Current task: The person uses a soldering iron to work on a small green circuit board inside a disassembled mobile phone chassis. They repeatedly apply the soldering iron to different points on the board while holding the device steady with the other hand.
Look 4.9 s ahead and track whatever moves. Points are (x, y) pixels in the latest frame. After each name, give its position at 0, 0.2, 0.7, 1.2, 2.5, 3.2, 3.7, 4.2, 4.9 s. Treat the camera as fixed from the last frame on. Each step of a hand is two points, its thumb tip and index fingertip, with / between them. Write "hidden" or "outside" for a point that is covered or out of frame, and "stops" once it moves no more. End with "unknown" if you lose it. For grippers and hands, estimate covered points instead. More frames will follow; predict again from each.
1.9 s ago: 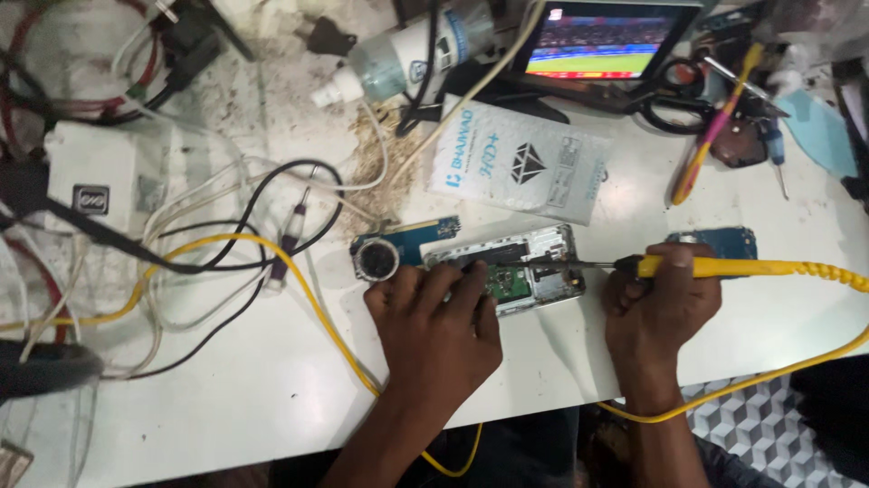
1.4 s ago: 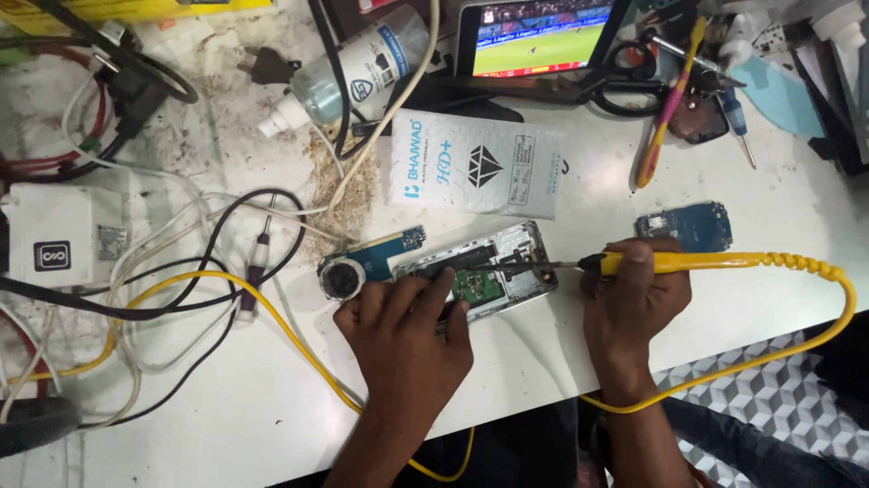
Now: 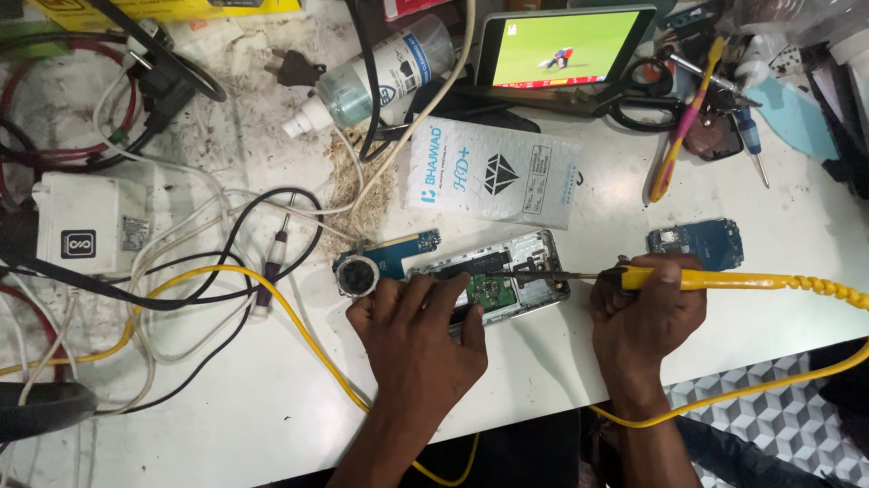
yellow soldering iron: (686, 279) (683, 279) (681, 295) (672, 302) (677, 294) (677, 309) (691, 314) (687, 312) (695, 316)
right hand: (675, 266)/(646, 269) (674, 268)/(643, 269) (667, 278)/(635, 285) (656, 280)/(631, 284) (666, 275)/(631, 286) (669, 291)/(630, 293) (687, 294)/(648, 298) (680, 290)/(642, 297) (689, 295)/(661, 295)

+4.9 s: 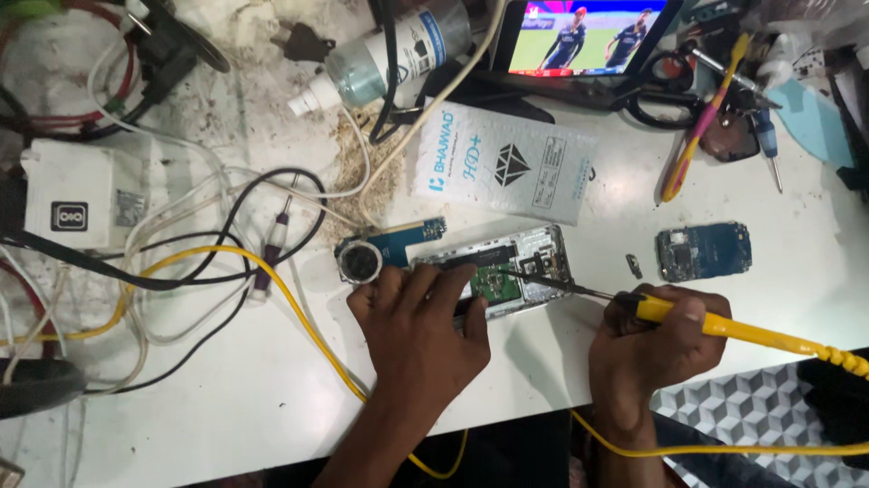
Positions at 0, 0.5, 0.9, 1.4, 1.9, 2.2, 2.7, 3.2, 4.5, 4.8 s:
yellow soldering iron: (706, 323) (695, 338) (693, 336) (707, 338) (697, 334) (696, 338) (702, 339) (706, 340) (703, 300) (698, 298)
right hand: (702, 302)/(671, 298) (688, 313)/(653, 314) (687, 310)/(652, 314) (705, 308)/(664, 314) (690, 310)/(651, 314) (689, 310)/(651, 313) (704, 316)/(658, 318) (706, 317)/(665, 312) (692, 276)/(659, 286) (689, 274)/(652, 284)

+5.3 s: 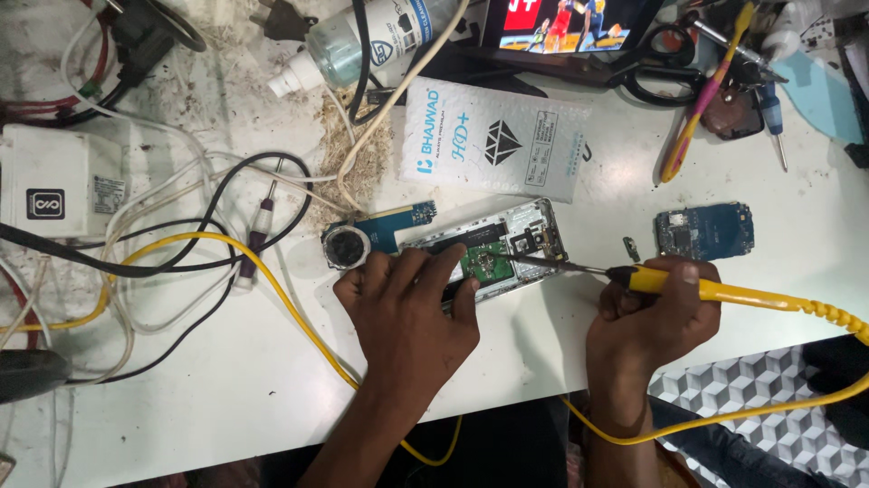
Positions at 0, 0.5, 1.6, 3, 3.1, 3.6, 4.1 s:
yellow soldering iron: (701, 289) (697, 295) (701, 317) stops
right hand: (694, 264)/(660, 272) (689, 273)/(657, 276) (699, 295)/(661, 287) stops

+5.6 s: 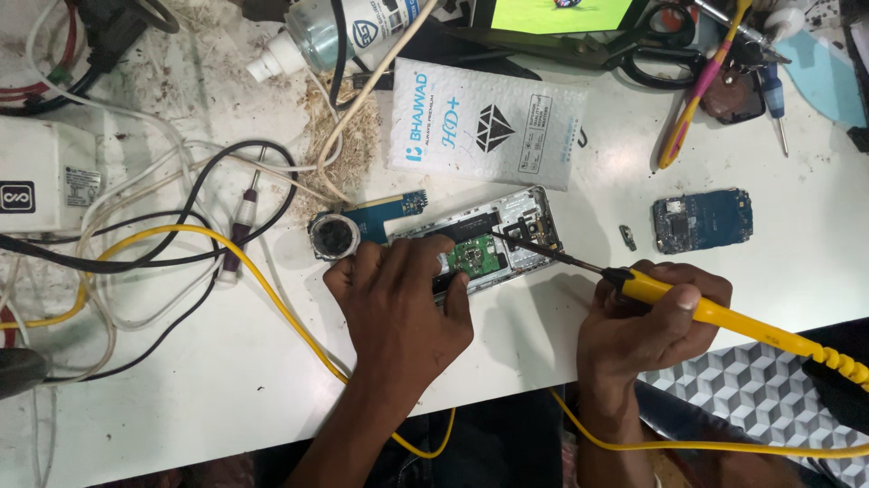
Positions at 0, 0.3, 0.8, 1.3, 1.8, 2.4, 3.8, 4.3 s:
yellow soldering iron: (697, 306) (697, 307) (697, 320) (697, 315) (702, 312) (706, 321) (699, 334) (705, 336)
left hand: (460, 280)/(447, 244) (460, 281)/(447, 245) (457, 279)/(446, 245) (458, 280)/(445, 246) (458, 281)/(445, 250) (452, 276)/(445, 249) (441, 265)/(439, 252) (440, 267)/(438, 256)
right hand: (700, 289)/(658, 277) (702, 288)/(660, 276) (703, 297)/(667, 279) (705, 298)/(662, 283) (706, 300)/(671, 278) (718, 298)/(672, 279) (695, 315)/(672, 295) (684, 308)/(699, 308)

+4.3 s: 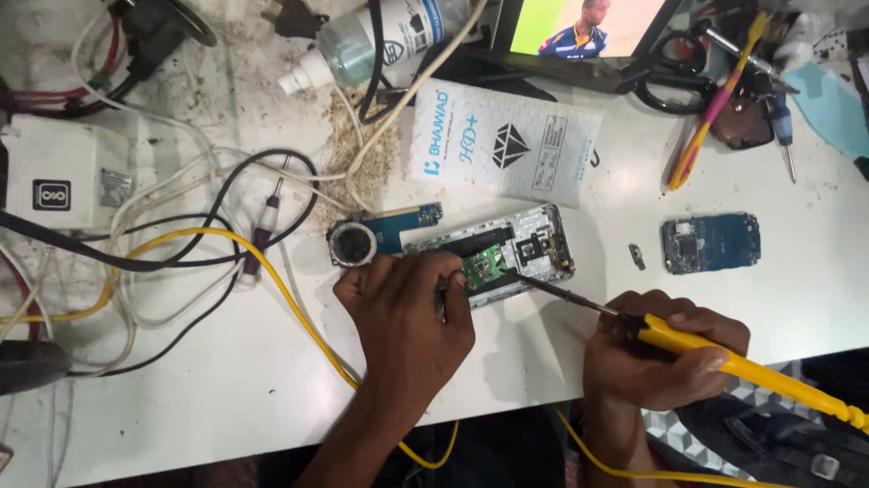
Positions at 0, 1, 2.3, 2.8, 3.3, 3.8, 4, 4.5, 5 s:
yellow soldering iron: (717, 357) (735, 318) (737, 297) (732, 298) (709, 312) (708, 313) (701, 312) (697, 312) (677, 329)
right hand: (697, 329)/(711, 329) (762, 317)/(698, 299) (769, 297)/(701, 284) (762, 301)/(693, 293) (742, 310)/(679, 296) (734, 316)/(680, 296) (727, 312)/(674, 294) (723, 312)/(672, 294) (671, 315)/(684, 303)

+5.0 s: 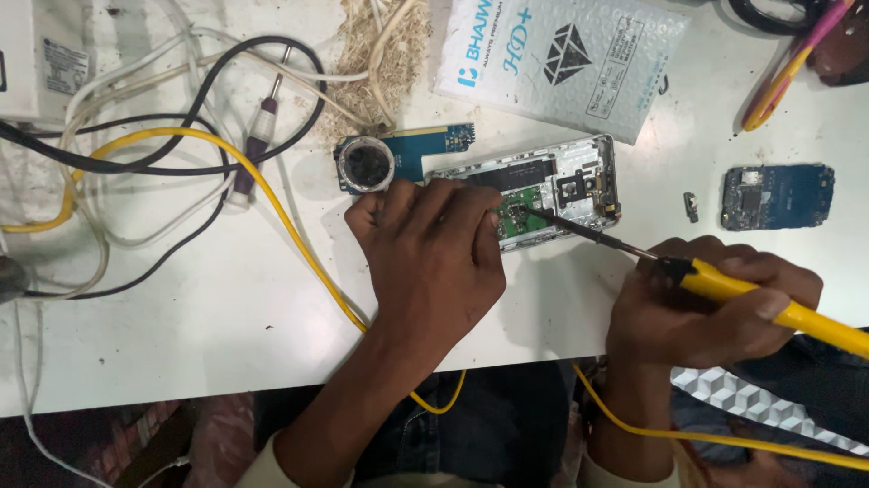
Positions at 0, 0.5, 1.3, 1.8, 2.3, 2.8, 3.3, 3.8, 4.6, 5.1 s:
yellow soldering iron: (755, 298) (757, 319) (745, 306) (745, 302) (743, 301) (743, 297) (744, 297) (743, 298) (749, 300) (755, 302)
right hand: (756, 282)/(765, 268) (740, 275)/(769, 312) (733, 245)/(746, 300) (723, 238)/(753, 305) (721, 237)/(746, 297) (720, 241)/(747, 288) (708, 235)/(746, 287) (697, 238)/(752, 282) (710, 236)/(750, 285) (706, 234)/(773, 297)

